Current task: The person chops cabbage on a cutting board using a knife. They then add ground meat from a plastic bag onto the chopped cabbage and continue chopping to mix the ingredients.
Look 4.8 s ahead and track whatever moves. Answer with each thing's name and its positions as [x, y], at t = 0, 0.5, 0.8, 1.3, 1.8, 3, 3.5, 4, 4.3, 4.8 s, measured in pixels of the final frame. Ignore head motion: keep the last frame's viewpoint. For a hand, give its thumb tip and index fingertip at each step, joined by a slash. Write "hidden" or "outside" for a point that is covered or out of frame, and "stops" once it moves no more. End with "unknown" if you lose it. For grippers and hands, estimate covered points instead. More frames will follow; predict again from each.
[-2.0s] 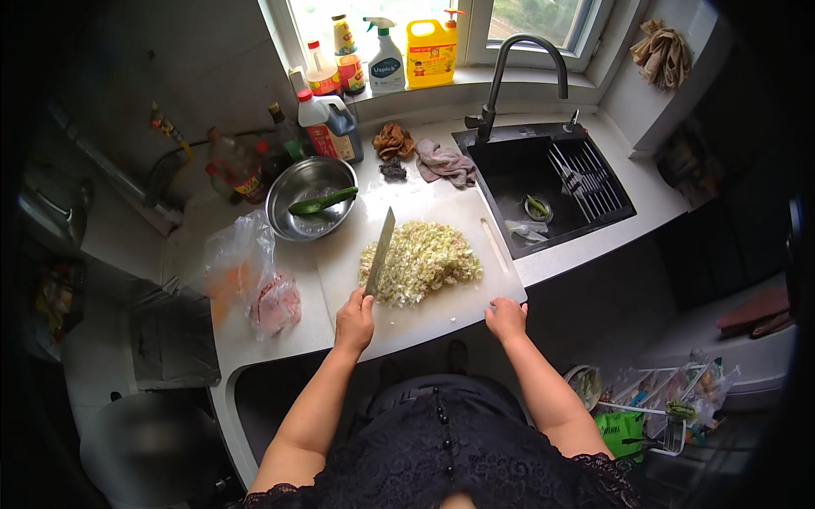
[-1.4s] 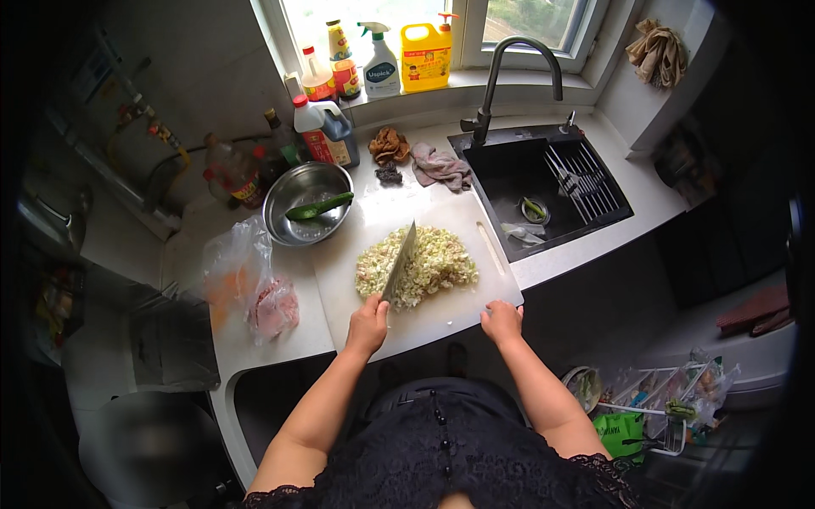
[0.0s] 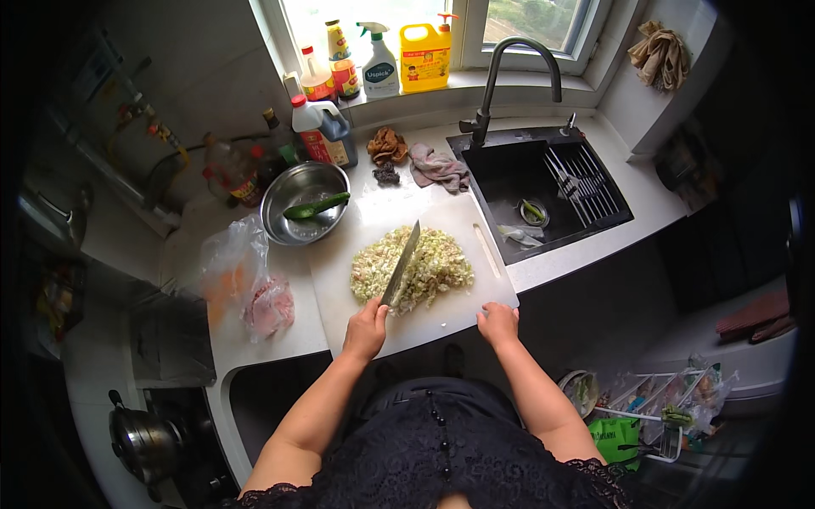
cleaver with wooden handle: [400, 270] [391, 276] [386, 276] [381, 274] [392, 266] [379, 277] [391, 265] [407, 262] [423, 256] [410, 266]
left hand: [385, 308]/[383, 299] [383, 313]/[380, 304] [378, 312]/[375, 303] [374, 309]/[371, 301] [386, 309]/[383, 297] [377, 342]/[361, 326] [377, 343]/[361, 328] [377, 342]/[360, 327] [376, 342]/[360, 328] [347, 317]/[337, 307]
right hand: [480, 315]/[485, 308] [452, 314]/[456, 305] [460, 314]/[466, 307] [471, 316]/[478, 312] [449, 317]/[455, 311] [415, 302]/[419, 298] [426, 297]/[431, 292] [437, 290]/[444, 285] [449, 285]/[456, 281] [440, 292]/[448, 288]

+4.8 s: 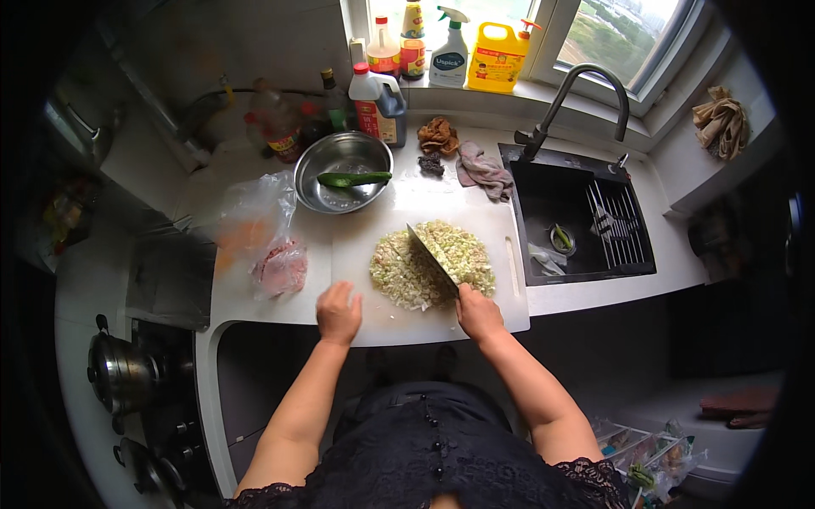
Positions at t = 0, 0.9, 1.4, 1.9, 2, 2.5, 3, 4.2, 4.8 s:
cleaver with wooden handle: [437, 265] [455, 255] [486, 269] [481, 262] stops
clear plastic meat bag: [279, 268] [288, 269] [301, 276] [304, 281] [303, 280] [275, 269] [296, 282] [317, 298] [368, 301]
pink ground meat: [280, 270] [280, 270] [292, 267] [295, 271] [292, 271] [284, 274] [306, 294] [325, 304] [375, 312]
left hand: [359, 299]/[351, 286] [337, 291]/[335, 290] [275, 273]/[245, 270] [270, 275]/[266, 273] [262, 268]/[265, 268] [234, 248]/[251, 244] [258, 257]/[296, 245] [302, 273]/[337, 264] [368, 277]/[390, 275]
right hand: [458, 298]/[466, 295] [474, 293]/[482, 291] [507, 294]/[508, 298] [443, 279]/[445, 258] [356, 286]/[374, 264] [302, 248]/[297, 249] [289, 234]/[284, 238] [326, 233]/[331, 247] [358, 247]/[349, 248]

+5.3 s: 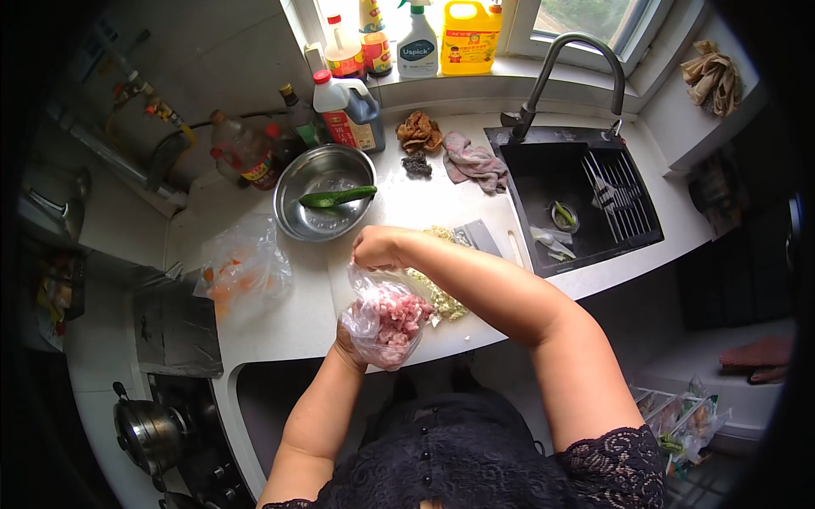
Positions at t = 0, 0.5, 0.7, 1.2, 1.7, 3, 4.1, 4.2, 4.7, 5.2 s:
clear plastic meat bag: [385, 318] [400, 287] [402, 274] [403, 263] [411, 262] [411, 268] [409, 260] [410, 259] [406, 253] [358, 319]
pink ground meat: [392, 323] [403, 290] [407, 279] [415, 264] [422, 269] [415, 277] [411, 269] stops
left hand: [364, 296]/[408, 293] [400, 269]/[410, 264] [401, 267]/[402, 257] [418, 283]/[408, 253] [409, 271]/[413, 255] [387, 240]/[387, 249] [381, 255]/[378, 258] [381, 253]/[379, 256] [372, 257]/[355, 251] [332, 303]/[368, 285]
right hand: [367, 264]/[359, 266] [358, 249]/[369, 237] [360, 212]/[379, 232] [381, 261]/[376, 273] [443, 281]/[445, 261] [440, 286]/[439, 269] [436, 250]/[452, 243] [439, 247]/[453, 240] [453, 242]/[441, 238] [397, 362]/[386, 352]

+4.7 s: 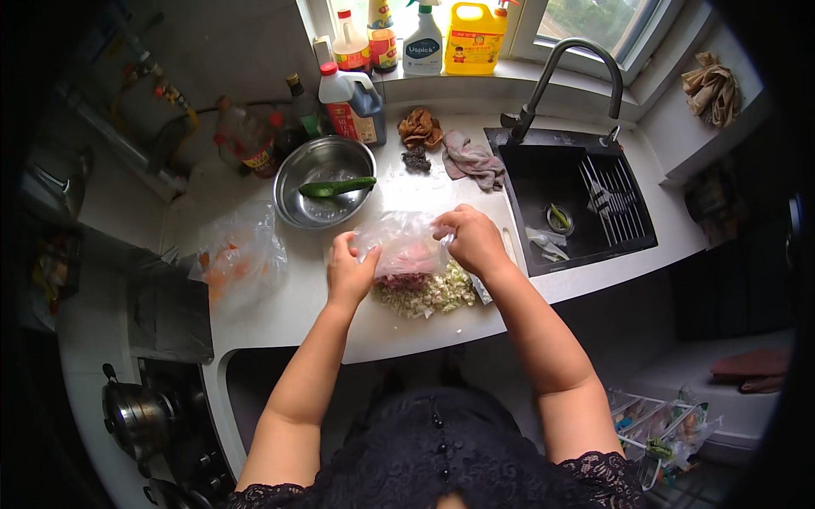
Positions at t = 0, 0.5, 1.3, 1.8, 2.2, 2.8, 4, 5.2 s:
cleaver with wooden handle: [481, 288] [481, 288] [481, 288] [481, 288] [481, 288] [482, 278] [395, 283] [430, 283]
clear plastic meat bag: [402, 244] [351, 306] [432, 296] [398, 295] [545, 248] stops
left hand: [369, 246]/[352, 239] [327, 287]/[364, 271] [433, 321]/[412, 276] [390, 325]/[385, 305] [341, 311]/[332, 298] [378, 311]/[372, 300] [358, 285]/[352, 272] [363, 308]/[355, 282]
right hand: [449, 234]/[438, 229] [390, 349]/[379, 338] [437, 305]/[438, 284] [418, 306]/[409, 296] [562, 237]/[571, 222] [513, 310]/[525, 295] [444, 299]/[453, 295] [464, 293]/[474, 292]

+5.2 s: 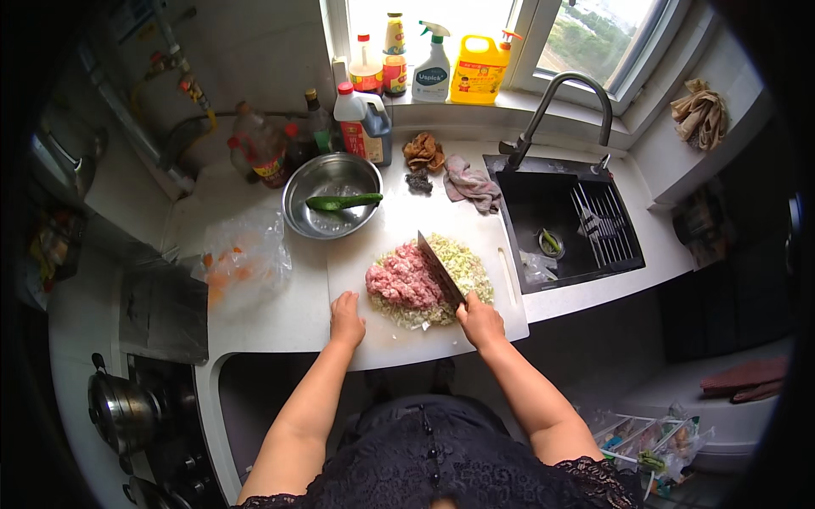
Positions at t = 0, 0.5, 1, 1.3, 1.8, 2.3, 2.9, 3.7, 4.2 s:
cleaver with wooden handle: [443, 275] [412, 267] [415, 277] [423, 274] [400, 273] [387, 288] [426, 279] [423, 275] [441, 276]
left hand: [361, 319]/[355, 294] [362, 319]/[352, 288] [362, 319]/[352, 285] [361, 319]/[350, 284] [360, 318]/[349, 290] [354, 327]/[351, 318] stops
right hand: [461, 305]/[470, 305] [435, 307]/[443, 304] [435, 307]/[445, 304] [442, 307]/[450, 304] [418, 312]/[426, 309] [400, 331]/[411, 326] [440, 316]/[452, 311] [436, 316]/[447, 311] [447, 313]/[456, 306]

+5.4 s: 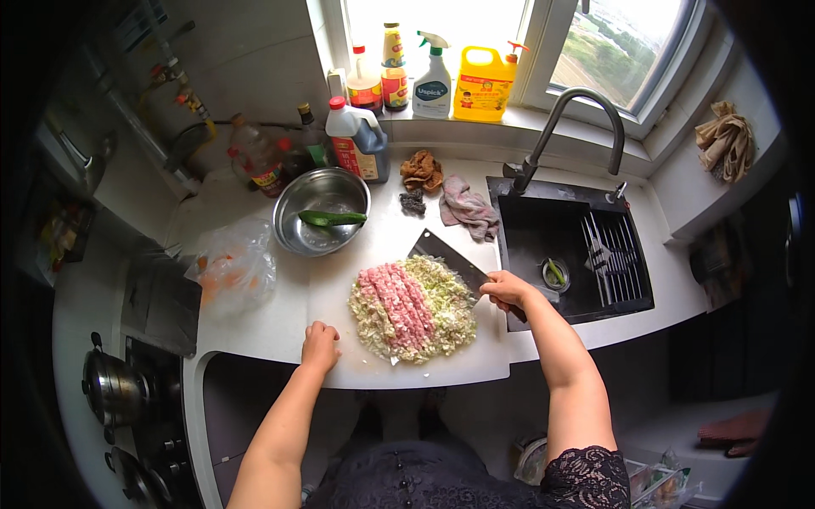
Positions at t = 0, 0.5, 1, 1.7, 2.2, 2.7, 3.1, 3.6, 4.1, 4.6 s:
cleaver with wooden handle: [456, 265] [412, 302] [404, 295] [417, 302] [390, 313] [407, 302] [419, 310] [502, 327] [466, 312] [401, 303]
pile of chopped cabbage: [415, 309] [412, 318] [411, 317] [411, 317] [411, 317] [411, 317] [411, 317] [411, 317] [408, 313] [399, 313]
right hand: [482, 291]/[487, 293] [437, 339]/[438, 330] [421, 337]/[432, 333] [434, 338]/[444, 336] [409, 347]/[419, 340] [424, 345]/[433, 340] [434, 348]/[443, 343] [504, 363]/[506, 367] [463, 349]/[468, 353] [397, 354]/[410, 332]

